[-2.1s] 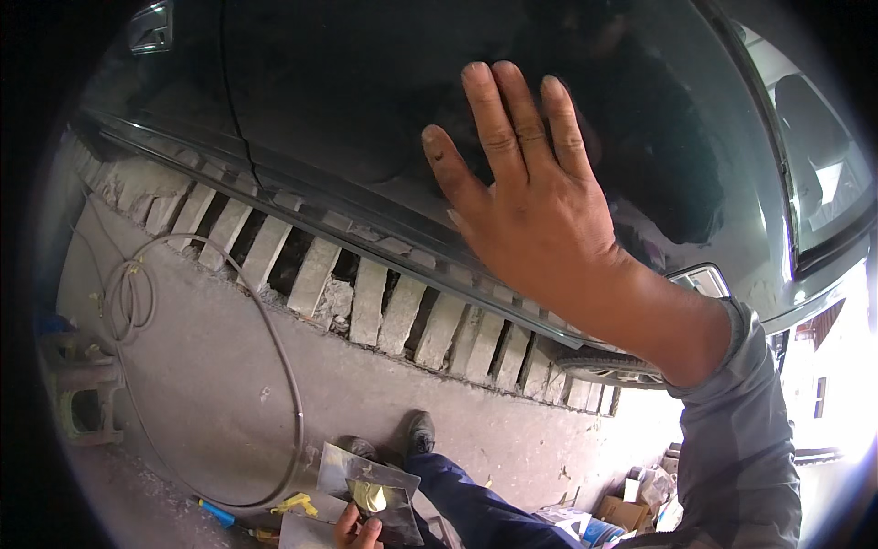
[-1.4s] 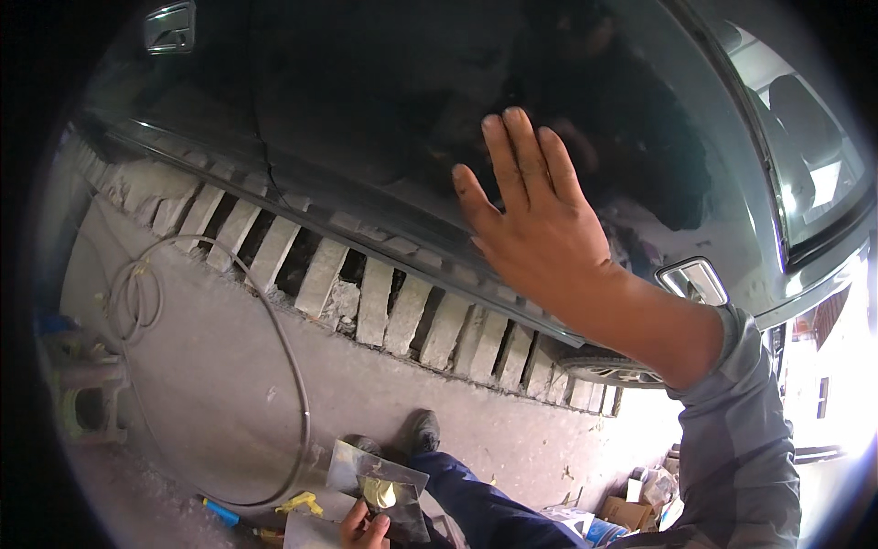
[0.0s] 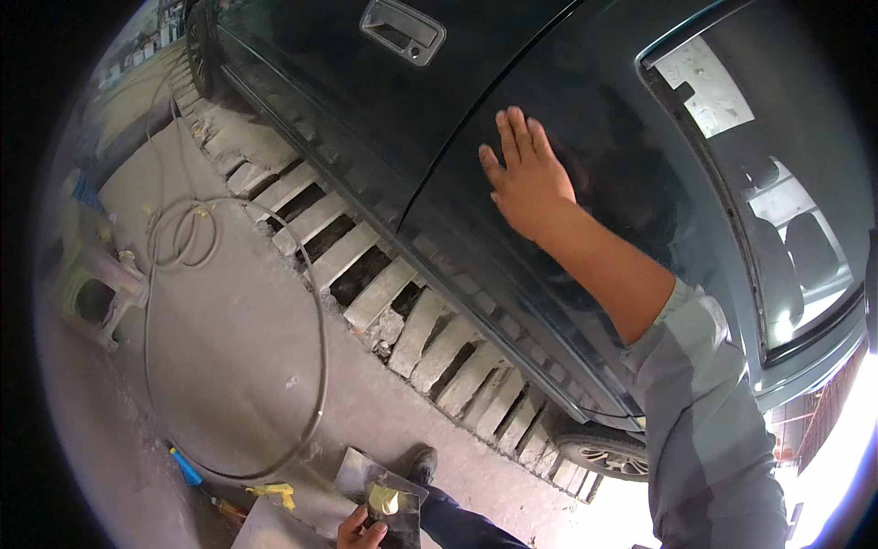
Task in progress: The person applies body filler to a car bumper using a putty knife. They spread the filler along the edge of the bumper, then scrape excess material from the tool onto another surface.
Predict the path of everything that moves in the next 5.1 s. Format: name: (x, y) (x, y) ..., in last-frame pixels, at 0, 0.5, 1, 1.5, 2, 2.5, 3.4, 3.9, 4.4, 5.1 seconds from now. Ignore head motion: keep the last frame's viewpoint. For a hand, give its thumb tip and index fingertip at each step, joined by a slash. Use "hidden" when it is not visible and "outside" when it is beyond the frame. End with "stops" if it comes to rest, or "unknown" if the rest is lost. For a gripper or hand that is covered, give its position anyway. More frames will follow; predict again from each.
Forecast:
metal plate with yellow filler: (391, 516) (383, 509) (374, 507) (373, 506) (393, 505) (396, 521) (529, 444) (622, 510) outside outside
flat metal putty scraper: (373, 476) (363, 468) (356, 469) (349, 470) (363, 472) (359, 488) (508, 367) (652, 433) outside outside
left hand: (382, 525)/(377, 506) (375, 519)/(365, 500) (367, 521)/(359, 502) (362, 518)/(354, 499) (383, 516)/(375, 494) (388, 530)/(380, 510) (516, 466)/(513, 422) (612, 517)/(618, 485) outside/(692, 547) outside
right hand: (496, 188)/(486, 146) (500, 167)/(489, 124) (508, 123)/(506, 76) (481, 195)/(466, 152) (490, 173)/(478, 129) (499, 293)/(478, 264) (560, 436)/(552, 416) (625, 492)/(636, 460) outside outside

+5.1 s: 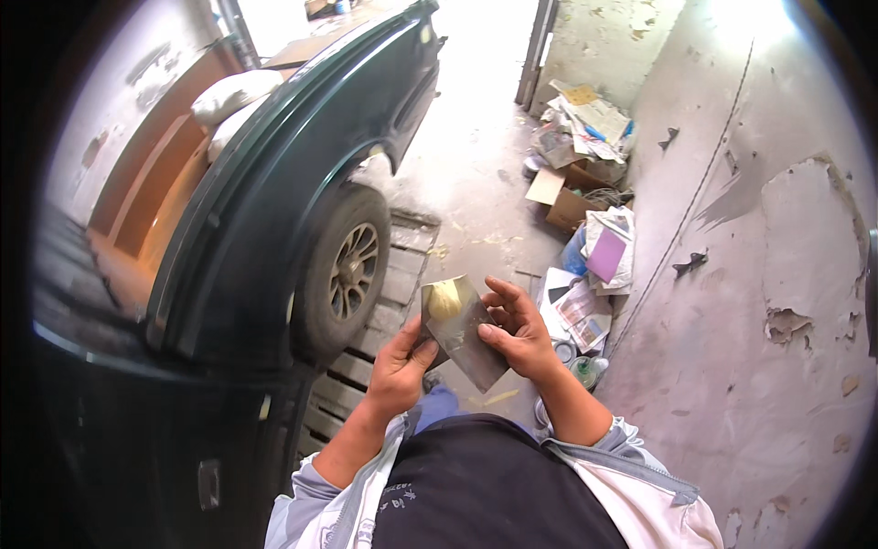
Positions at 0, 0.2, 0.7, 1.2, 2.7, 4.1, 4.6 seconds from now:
metal plate with yellow filler: (447, 318) (479, 242) (496, 148) (512, 76) (483, 17) outside outside
flat metal putty scraper: (473, 340) (503, 264) (532, 118) (558, 81) (503, 15) outside outside
left hand: (431, 343)/(436, 307) (451, 269)/(466, 245) (490, 143)/(498, 133) (506, 75)/(503, 69) (482, 16)/(477, 17) outside outside
right hand: (481, 332)/(487, 281) (514, 251)/(524, 206) (554, 144)/(535, 108) (561, 92)/(558, 75) (505, 13)/(501, 13) outside outside

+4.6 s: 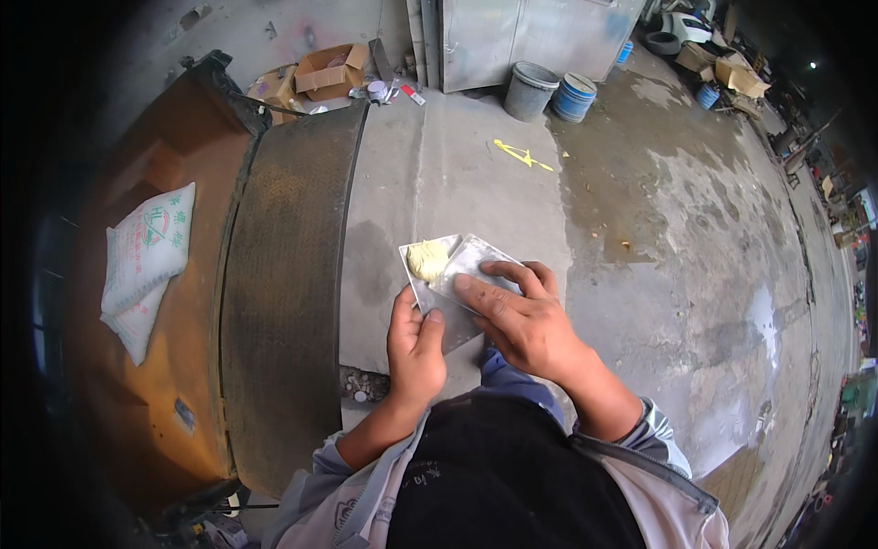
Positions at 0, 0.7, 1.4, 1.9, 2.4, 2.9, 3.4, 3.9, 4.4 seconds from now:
metal plate with yellow filler: (439, 285) (380, 130) (343, 88) (331, 101) (331, 117) (332, 120) (333, 120) (327, 121) (325, 120)
flat metal putty scraper: (483, 277) (464, 82) (377, 37) (307, 65) (269, 95) (263, 106) stops
left hand: (434, 312)/(423, 276) (379, 135)/(366, 128) (345, 88)/(333, 94) (337, 99)/(323, 108) (335, 116)/(325, 125) (336, 118)/(327, 127) (336, 118)/(329, 127) (330, 119)/(321, 129) (328, 118)/(319, 127)
right hand: (484, 319)/(462, 287) (476, 84)/(467, 75) (384, 38)/(372, 38) (316, 63)/(302, 66) (279, 95)/(265, 99) (274, 107)/(261, 110) stops

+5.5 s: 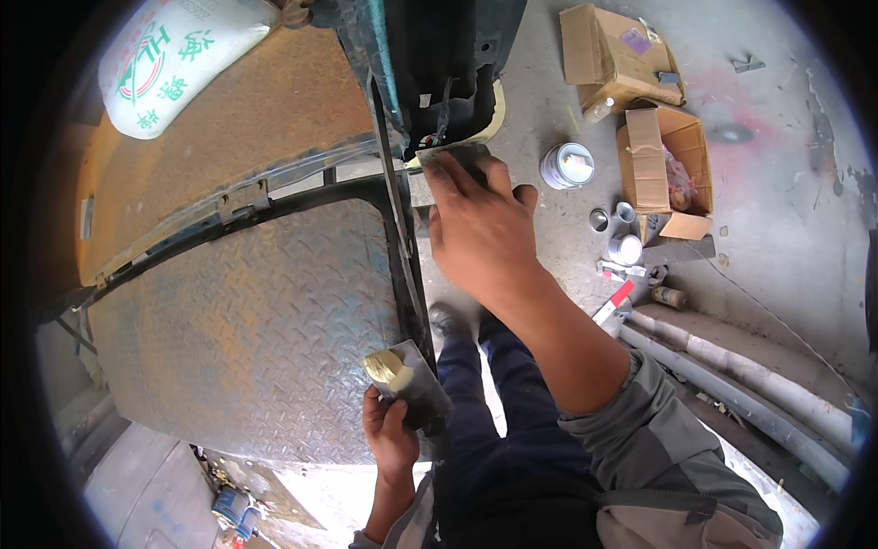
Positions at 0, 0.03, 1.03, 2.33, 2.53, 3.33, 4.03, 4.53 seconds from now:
metal plate with yellow filler: (409, 384) (409, 384) (410, 382) (419, 377) (417, 373) (450, 296) (452, 337) (455, 353)
flat metal putty scraper: (460, 167) (457, 168) (453, 172) (497, 154) (501, 162) (511, 271) (517, 145) (516, 150)
left hand: (401, 404)/(389, 377) (401, 404)/(389, 377) (403, 401)/(391, 374) (410, 397)/(398, 366) (407, 395)/(393, 363) (443, 335)/(431, 284) (443, 368)/(429, 328) (448, 379)/(437, 342)
right hand: (445, 219)/(439, 169) (442, 220)/(437, 170) (440, 228)/(432, 182) (494, 208)/(477, 166) (497, 212)/(481, 173) (529, 326)/(506, 297) (522, 193)/(500, 164) (523, 194)/(497, 165)

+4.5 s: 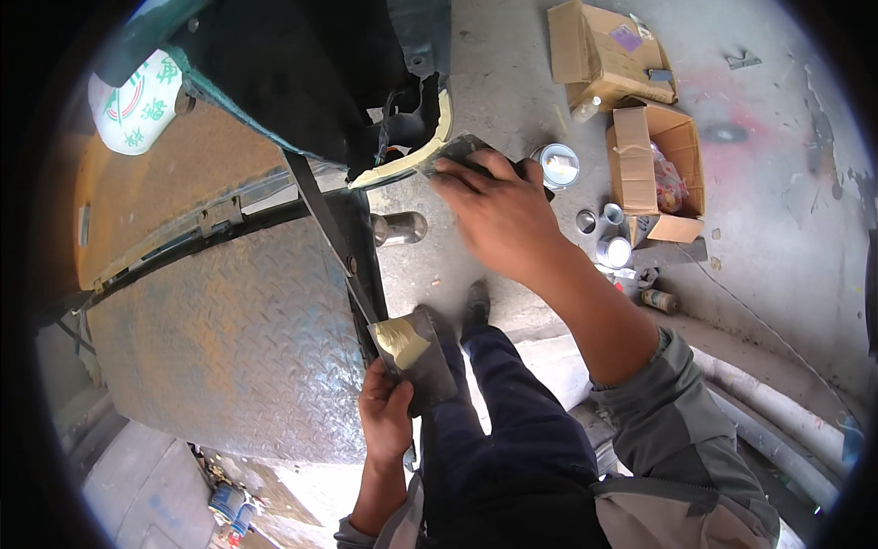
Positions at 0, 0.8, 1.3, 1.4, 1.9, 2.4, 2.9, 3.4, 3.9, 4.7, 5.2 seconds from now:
metal plate with yellow filler: (413, 362) (423, 361) (433, 357) (436, 356) (432, 348) (430, 331) (426, 291) (415, 249) (395, 281) (414, 318) (419, 316)
flat metal putty scraper: (464, 162) (480, 129) (473, 114) (475, 114) (492, 115) (477, 97) (496, 199) (527, 208) (525, 141) (478, 100) (479, 100)
left hand: (405, 387)/(395, 351) (414, 383)/(405, 349) (424, 379)/(412, 347) (426, 380)/(414, 348) (424, 373)/(410, 337) (424, 359)/(409, 318) (421, 323)/(397, 277) (421, 288)/(382, 248) (405, 323)/(361, 294) (416, 349)/(388, 322) (421, 349)/(394, 320)
right hand: (472, 207)/(444, 179) (500, 163)/(466, 149) (494, 147)/(464, 136) (495, 149)/(467, 136) (499, 145)/(476, 129) (482, 138)/(460, 115) (516, 240)/(495, 208) (545, 264)/(529, 241) (529, 181)/(515, 148) (472, 146)/(460, 116) (470, 148)/(462, 120)

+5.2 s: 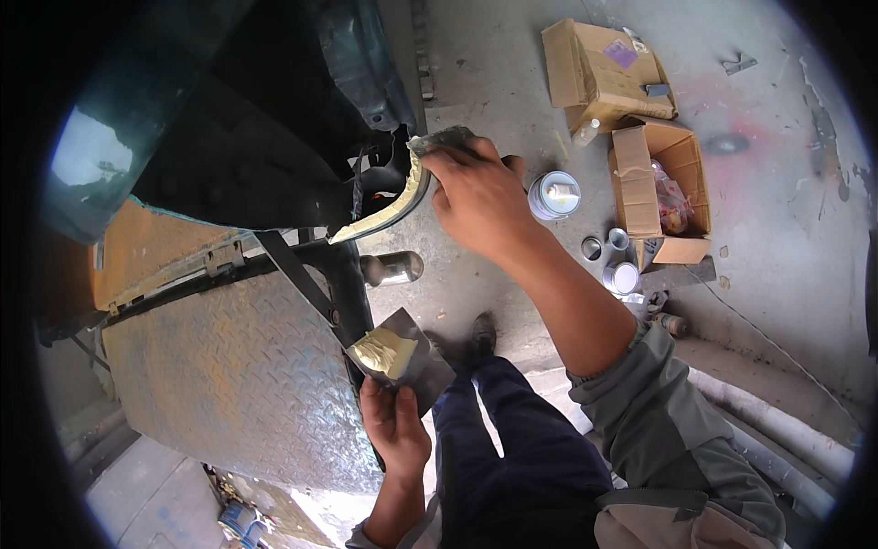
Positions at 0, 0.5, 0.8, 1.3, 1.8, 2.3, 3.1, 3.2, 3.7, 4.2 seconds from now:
metal plate with yellow filler: (402, 361) (393, 366) (382, 364) (354, 390) (359, 397) (360, 397) (369, 393) (370, 392) (371, 369) (357, 386)
flat metal putty scraper: (450, 145) (450, 190) (421, 257) (405, 269) (370, 249) (372, 247) (422, 221) (430, 214) (424, 337) (396, 242)
left hand: (404, 391)/(379, 364) (395, 396)/(369, 367) (383, 392)/(351, 358) (359, 423)/(319, 390) (363, 422)/(332, 394) (364, 423)/(333, 394) (373, 418)/(339, 388) (374, 418)/(339, 387) (370, 399)/(337, 364) (358, 417)/(322, 382)
right hand: (445, 195)/(435, 168) (445, 243)/(435, 211) (435, 312)/(416, 281) (435, 310)/(412, 298) (394, 287)/(383, 282) (402, 285)/(386, 278) (456, 263)/(432, 253) (463, 256)/(437, 246) (481, 364)/(455, 345) (437, 285)/(413, 278)

